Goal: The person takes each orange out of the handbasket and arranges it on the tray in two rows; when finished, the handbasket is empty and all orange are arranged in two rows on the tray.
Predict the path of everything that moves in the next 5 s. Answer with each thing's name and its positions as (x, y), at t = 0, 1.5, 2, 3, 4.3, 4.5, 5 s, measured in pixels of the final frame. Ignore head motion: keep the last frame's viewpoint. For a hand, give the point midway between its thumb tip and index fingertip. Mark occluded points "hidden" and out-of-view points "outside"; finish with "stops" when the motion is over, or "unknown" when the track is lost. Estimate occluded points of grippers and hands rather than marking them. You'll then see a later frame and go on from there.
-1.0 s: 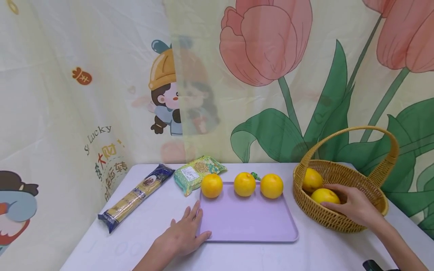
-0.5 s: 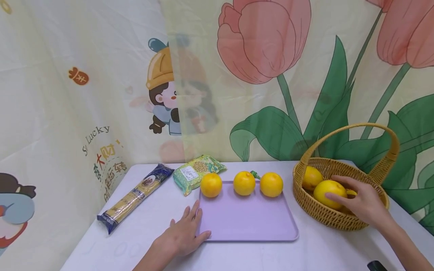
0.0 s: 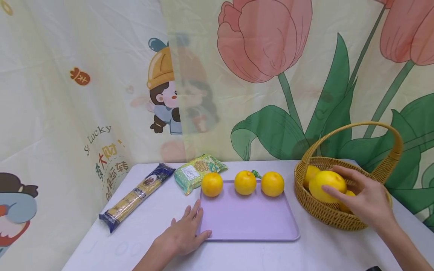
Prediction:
orange: (328, 187) (225, 207) (217, 213) (215, 215) stops
right hand: (328, 179) (220, 201) (212, 206) (210, 211) (239, 199) (257, 197) (294, 194)

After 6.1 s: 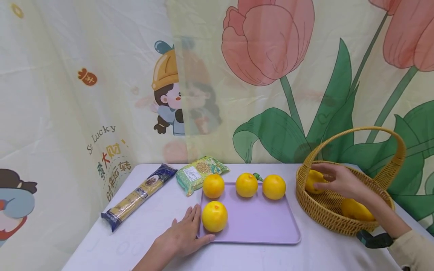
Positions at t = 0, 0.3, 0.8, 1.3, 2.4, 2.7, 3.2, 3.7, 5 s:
orange: (314, 181) (315, 181) (318, 183) (323, 188) (324, 189) (325, 182) (323, 181) (286, 192) (251, 214)
right hand: (311, 177) (314, 178) (324, 178) (328, 184) (327, 186) (333, 180) (331, 179) (292, 188) (253, 212)

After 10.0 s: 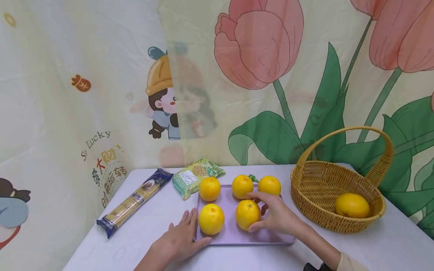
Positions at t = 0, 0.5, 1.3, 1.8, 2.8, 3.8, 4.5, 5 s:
orange: (248, 215) (252, 216) (251, 214) (255, 217) (258, 220) (252, 216) (257, 221) (251, 225)
right hand: (246, 213) (251, 212) (247, 213) (253, 216) (253, 219) (247, 212) (252, 222) (245, 223)

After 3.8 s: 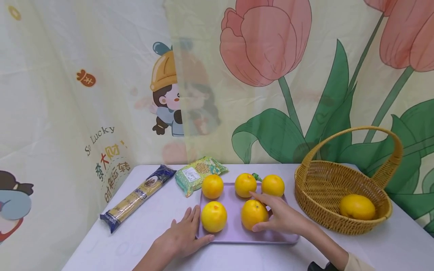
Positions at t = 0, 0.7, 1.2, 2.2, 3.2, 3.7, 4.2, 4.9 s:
orange: (254, 215) (260, 220) (254, 224) stops
right hand: (250, 211) (254, 221) (248, 222) (249, 224) (255, 224) (287, 208) (343, 195) (351, 207)

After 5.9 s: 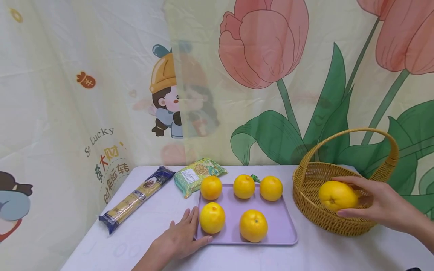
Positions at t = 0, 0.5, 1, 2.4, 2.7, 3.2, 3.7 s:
orange: (338, 196) (317, 205) (296, 211) (284, 221) stops
right hand: (335, 197) (317, 202) (296, 204) (281, 214) (282, 217) (283, 218) unknown

